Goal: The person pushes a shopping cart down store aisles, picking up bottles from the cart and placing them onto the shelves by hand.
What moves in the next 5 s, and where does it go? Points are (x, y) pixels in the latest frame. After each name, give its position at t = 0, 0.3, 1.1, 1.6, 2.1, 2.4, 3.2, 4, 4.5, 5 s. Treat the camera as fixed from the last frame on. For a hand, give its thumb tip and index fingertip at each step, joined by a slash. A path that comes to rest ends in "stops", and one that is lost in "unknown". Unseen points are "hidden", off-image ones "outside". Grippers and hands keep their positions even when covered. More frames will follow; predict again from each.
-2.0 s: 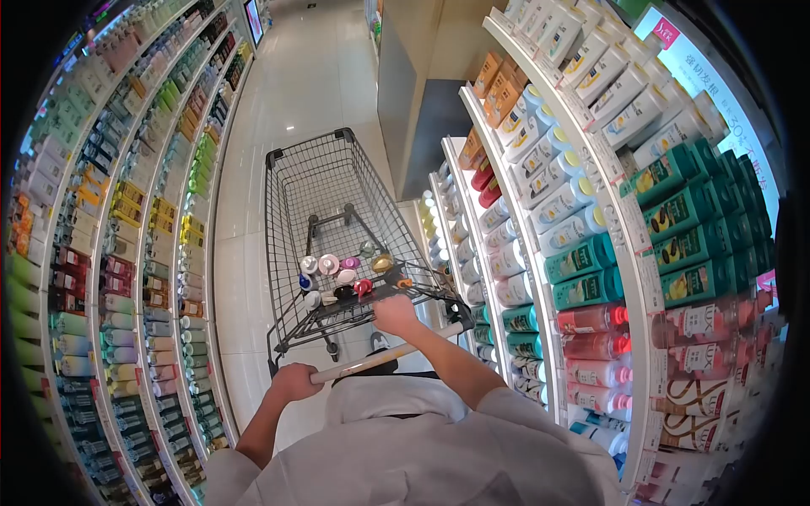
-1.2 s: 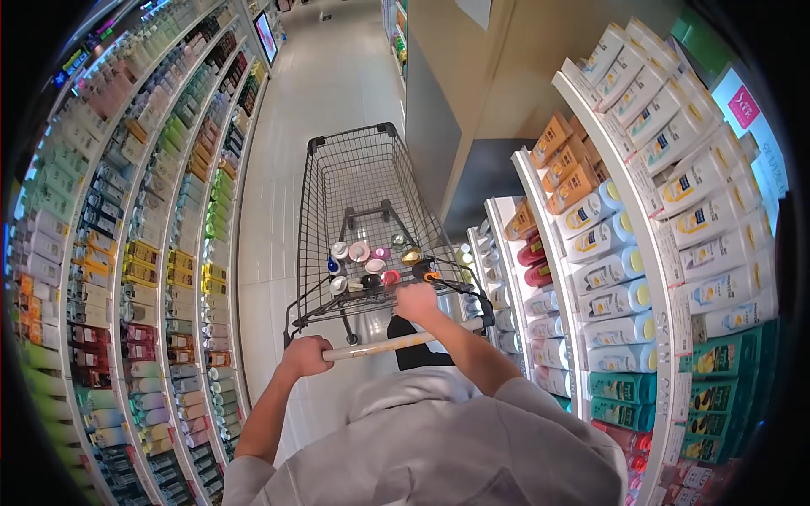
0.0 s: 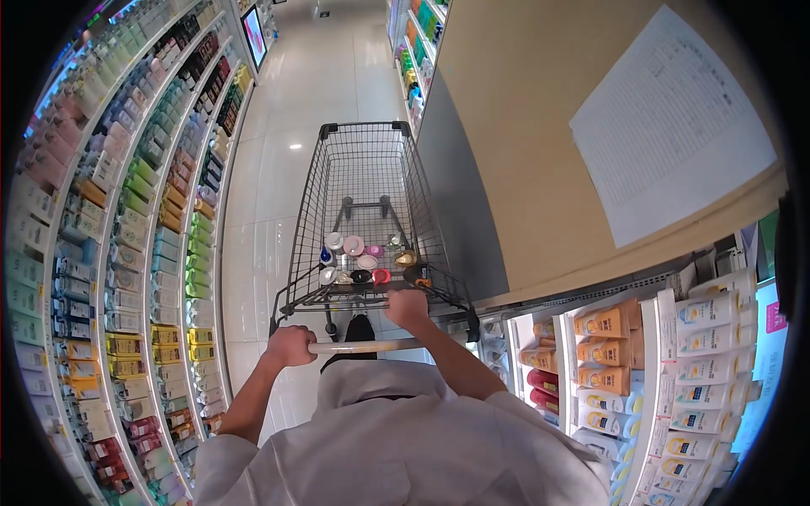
metal wire shopping cart: (367, 233) (355, 185) (352, 113) (350, 86) (351, 65) (353, 49) (359, 28) (367, 16) (363, 7) (359, 1)
left hand: (312, 355)/(312, 347) (309, 304)/(309, 295) (323, 166)/(320, 158) (316, 136)/(312, 137) (324, 100)/(321, 101) (329, 76)/(326, 78) (331, 46)/(328, 47) (346, 29)/(350, 29) (349, 16)/(352, 19) (347, 10)/(349, 13)
right hand: (389, 307)/(394, 304) (383, 266)/(393, 261) (364, 175)/(373, 175) (353, 133)/(360, 136) (357, 98)/(362, 101) (360, 73)/(363, 76) (356, 44)/(357, 42) (367, 29)/(363, 31) (366, 19)/(364, 21) (363, 10)/(361, 12)

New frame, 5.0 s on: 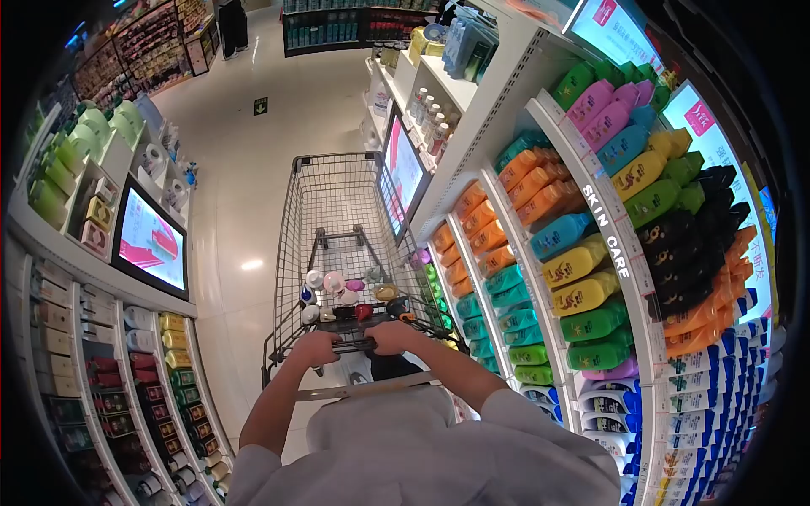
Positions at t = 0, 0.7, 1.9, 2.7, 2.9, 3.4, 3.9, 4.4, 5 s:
metal wire shopping cart: (344, 263) (315, 181) (254, 189) (233, 273) (234, 305) (248, 386) (262, 438) (291, 485) outside
left hand: (336, 359)/(340, 345) (296, 266)/(301, 254) (269, 257)/(272, 247) (285, 336)/(282, 323) (299, 362)/(292, 348) (341, 418)/(327, 407) (360, 437)/(345, 433) (372, 452)/(359, 453) (366, 505)/outside
right hand: (380, 351)/(371, 341) (336, 259)/(329, 253) (301, 238)/(296, 235) (312, 302)/(302, 299) (320, 325)/(308, 322) (343, 380)/(332, 379) (340, 402)/(328, 408) (334, 432)/(325, 437) (326, 493)/(323, 492)

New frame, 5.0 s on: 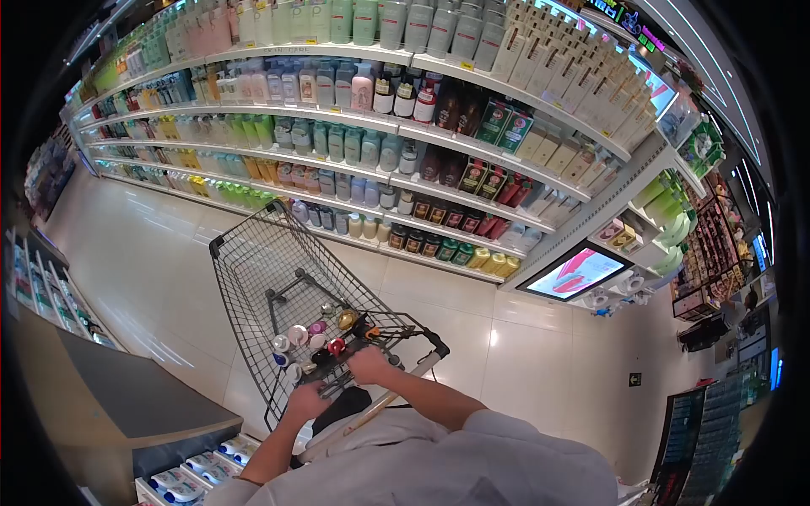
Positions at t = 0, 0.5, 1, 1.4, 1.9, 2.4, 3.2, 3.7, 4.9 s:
metal wire shopping cart: (304, 310) (242, 290) (216, 261) (201, 237) (189, 221) (169, 208) (144, 192) (137, 180) (114, 170)
left hand: (328, 402)/(324, 387) (278, 366)/(273, 354) (248, 333)/(244, 322) (229, 304)/(225, 295) (212, 279)/(210, 273) (188, 251)/(186, 249) (159, 222)/(159, 220) (148, 208)/(148, 208) (122, 187)/(122, 188)
right hand: (360, 374)/(361, 370) (306, 339)/(309, 333) (271, 303)/(272, 298) (247, 272)/(248, 270) (229, 252)/(229, 248) (203, 227)/(204, 224) (171, 200)/(171, 198) (159, 187)/(159, 186) (131, 170)/(132, 169)

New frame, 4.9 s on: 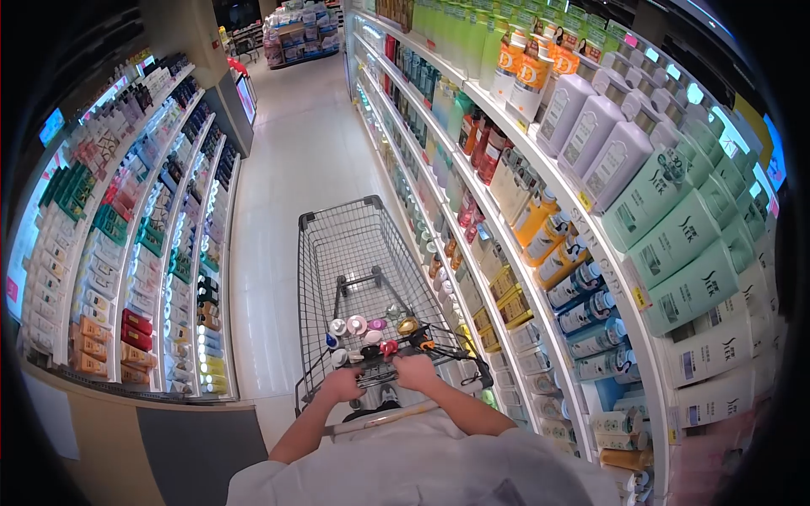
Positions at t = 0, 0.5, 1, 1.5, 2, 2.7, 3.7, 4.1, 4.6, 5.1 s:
metal wire shopping cart: (364, 301) (354, 244) (357, 192) (349, 161) (333, 130) (320, 103) (326, 81) (325, 75) (323, 67) (317, 61)
left hand: (362, 391)/(361, 374) (348, 321)/(349, 309) (345, 257)/(346, 250) (337, 211)/(337, 207) (324, 168)/(325, 167) (310, 128)/(309, 129) (317, 96)/(315, 95) (318, 90)/(316, 90) (315, 80)/(313, 81) (309, 72)/(308, 73)
right hand: (401, 374)/(402, 366) (384, 305)/(385, 298) (377, 246)/(377, 241) (367, 201)/(367, 199) (349, 161)/(351, 159) (330, 122)/(331, 119) (333, 91)/(333, 92) (333, 85)/(333, 86) (329, 76)/(330, 77) (321, 68)/(323, 68)

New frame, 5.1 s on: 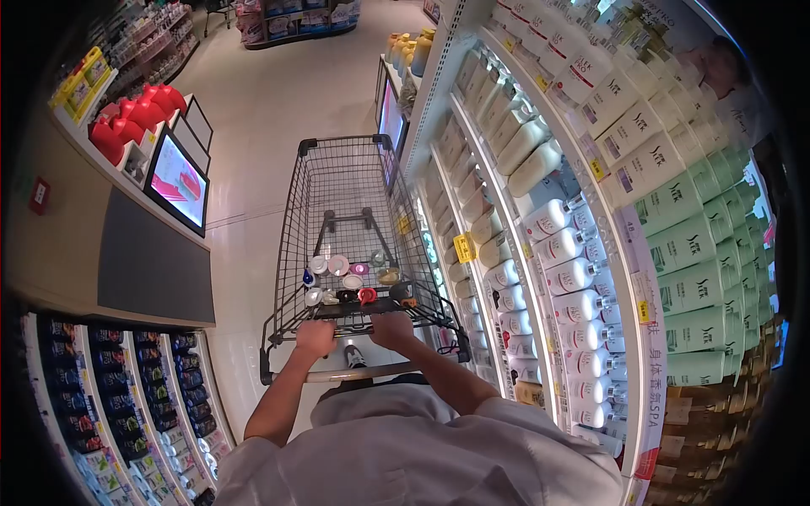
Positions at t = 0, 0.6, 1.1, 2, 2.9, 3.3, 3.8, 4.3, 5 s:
metal wire shopping cart: (349, 248) (331, 153) (314, 109) (275, 169) (253, 276) (258, 326) (264, 405) (280, 476) outside
left hand: (334, 340)/(329, 334) (312, 229)/(308, 226) (306, 167)/(303, 167) (310, 227)/(305, 229) (341, 301)/(338, 306) (351, 314)/(350, 322) (331, 362)/(334, 372) (317, 427)/(325, 432) (330, 499)/(341, 503)
right hand: (375, 330)/(380, 327) (348, 219)/(353, 217) (338, 161)/(342, 158) (336, 209)/(338, 204) (339, 260)/(337, 257) (333, 281)/(327, 281) (301, 341)/(296, 345) (287, 413)/(283, 414) (303, 495)/(301, 496)

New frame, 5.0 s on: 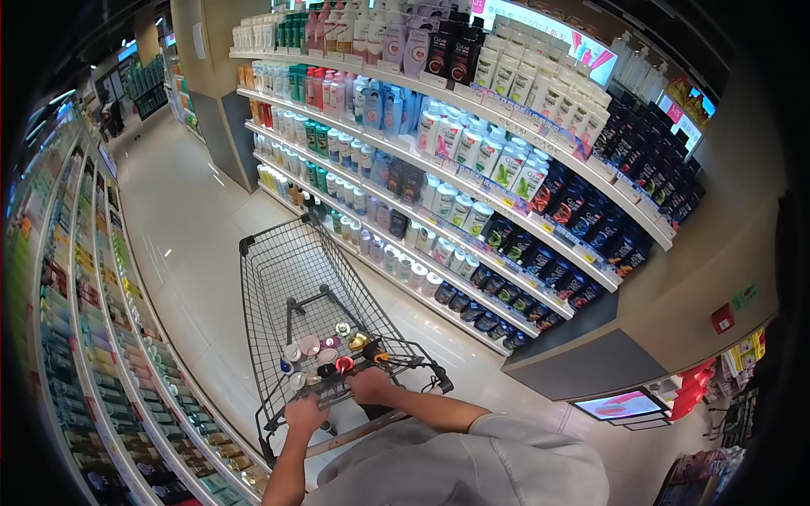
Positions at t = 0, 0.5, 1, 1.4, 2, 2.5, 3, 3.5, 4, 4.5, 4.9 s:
metal wire shopping cart: (319, 324) (285, 265) (254, 231) (233, 200) (208, 170) (202, 154) (198, 143) (191, 136) (182, 132) (171, 127) (168, 123)
left hand: (328, 405)/(314, 405) (285, 341)/(275, 342) (259, 287)/(250, 290) (236, 252)/(228, 252) (208, 207)/(202, 209) (200, 184)/(195, 186) (196, 169)/(191, 172) (189, 158)/(186, 161) (181, 153)/(178, 156) (169, 143)/(167, 145) (163, 139)/(162, 141)
right hand: (356, 392)/(355, 385) (309, 325)/(310, 321) (281, 273)/(283, 270) (254, 235)/(256, 233) (221, 196)/(225, 192) (212, 173)/(215, 171) (208, 158)/(209, 157) (202, 146)/(203, 147) (192, 139)/(193, 139) (179, 135)/(181, 134) (173, 130)/(175, 130)

